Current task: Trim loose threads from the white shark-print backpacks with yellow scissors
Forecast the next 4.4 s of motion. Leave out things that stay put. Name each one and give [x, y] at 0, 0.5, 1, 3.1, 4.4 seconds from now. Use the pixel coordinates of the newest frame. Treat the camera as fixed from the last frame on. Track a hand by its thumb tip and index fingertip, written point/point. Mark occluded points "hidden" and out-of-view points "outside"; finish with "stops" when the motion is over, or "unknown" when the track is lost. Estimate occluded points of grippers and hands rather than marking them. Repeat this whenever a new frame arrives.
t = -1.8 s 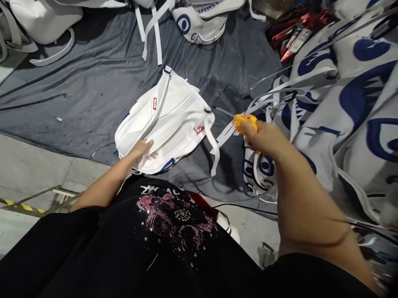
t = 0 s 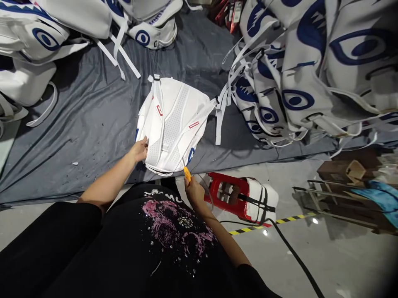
yellow-handled trimming tool: [187, 173] [191, 160] [196, 163] [208, 180] [211, 152]
white shark-print backpack: [174, 124] [180, 110] [180, 111] [175, 120] [178, 116]
left hand: [182, 136]/[189, 139] [189, 126]/[201, 134] [183, 125]/[199, 132] [201, 161]/[198, 150] [214, 161]/[218, 145]
right hand: [221, 179]/[225, 182] [223, 168]/[228, 171] [230, 170]/[231, 173] [244, 180]/[239, 184] [249, 151]/[242, 166]

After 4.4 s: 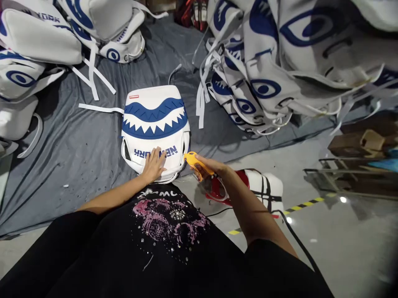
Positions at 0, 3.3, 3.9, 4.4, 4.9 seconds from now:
yellow-handled trimming tool: [193, 161] hidden [168, 159] [165, 143] [177, 142]
white shark-print backpack: [155, 132] [145, 128] [146, 126] [155, 120] [153, 125]
left hand: [200, 168]/[201, 152] [166, 120]/[163, 136] [182, 128]/[177, 140] [173, 123]/[168, 137] [165, 120]/[162, 135]

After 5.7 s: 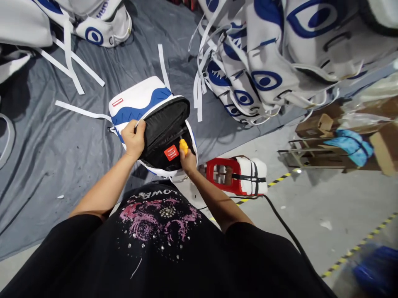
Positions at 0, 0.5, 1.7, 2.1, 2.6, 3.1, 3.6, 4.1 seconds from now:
yellow-handled trimming tool: [183, 147] [178, 151] [212, 143] [186, 135] [185, 144] [189, 152] [189, 167] [197, 162]
white shark-print backpack: [152, 126] [156, 114] [149, 125] [150, 130] [161, 142] [165, 151] [169, 149] [171, 149]
left hand: [178, 121]/[173, 135] [215, 147]/[203, 148] [183, 121]/[181, 118] [198, 158]/[199, 156] [212, 166]/[211, 164] [213, 171]/[212, 171] [226, 179]/[222, 178] [226, 180]/[222, 176]
right hand: [212, 156]/[214, 156] [206, 153]/[207, 152] [241, 152]/[255, 162] [215, 140]/[232, 138] [203, 118]/[214, 119] [213, 136]/[218, 125] [213, 148]/[221, 141] [217, 145]/[229, 136]

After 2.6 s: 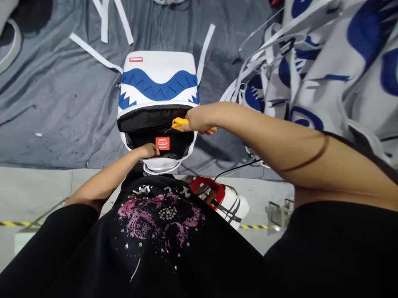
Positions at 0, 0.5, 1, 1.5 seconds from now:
yellow-handled trimming tool: [181, 124] [178, 133] [167, 147] [179, 148]
white shark-print backpack: [159, 109] [158, 122] [162, 121] [164, 122]
left hand: [197, 159]/[198, 158] [195, 165]/[195, 164] [202, 179]/[199, 176] [202, 179]/[201, 174]
right hand: [212, 106]/[223, 113] [211, 131]/[222, 122] [201, 142]/[215, 139] [209, 141]/[226, 139]

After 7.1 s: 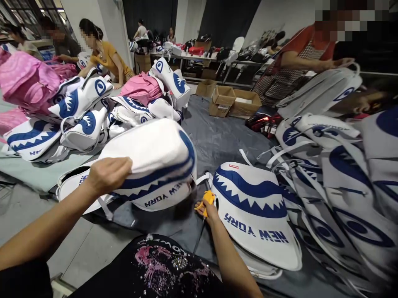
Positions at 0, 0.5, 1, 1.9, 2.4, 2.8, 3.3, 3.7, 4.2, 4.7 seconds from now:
yellow-handled trimming tool: [207, 201] [203, 196] [199, 190] [218, 167] [213, 144] [216, 143] [214, 144] [215, 165] [195, 185] [214, 180]
white shark-print backpack: [151, 164] hidden hidden [182, 191] [182, 192] [181, 192] [181, 194] [183, 194] [182, 199] [182, 194]

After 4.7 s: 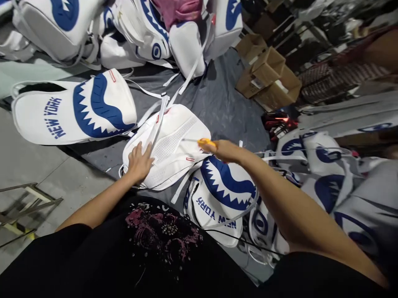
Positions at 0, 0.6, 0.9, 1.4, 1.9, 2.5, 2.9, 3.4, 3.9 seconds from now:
yellow-handled trimming tool: [206, 145] [224, 165] [227, 158] [176, 189] [164, 166] [182, 164] [175, 171] [181, 173] [163, 193]
white shark-print backpack: [167, 147] [170, 141] [173, 137] [176, 131] [186, 125] [191, 123] [188, 123] [191, 121] [192, 120]
left hand: [190, 159]/[187, 145] [194, 160]/[195, 160] [206, 173]/[209, 162] [172, 139]/[175, 145] [183, 137]/[189, 146] [183, 134]/[191, 146] [179, 133]/[186, 144] [180, 132]/[189, 143] [181, 132]/[190, 143]
right hand: [238, 141]/[246, 151] [258, 170]/[261, 182] [255, 170]/[255, 177] [208, 205]/[209, 209] [193, 190]/[195, 194] [206, 185]/[209, 190] [207, 192]/[193, 199] [207, 194]/[197, 197] [185, 217]/[182, 218]

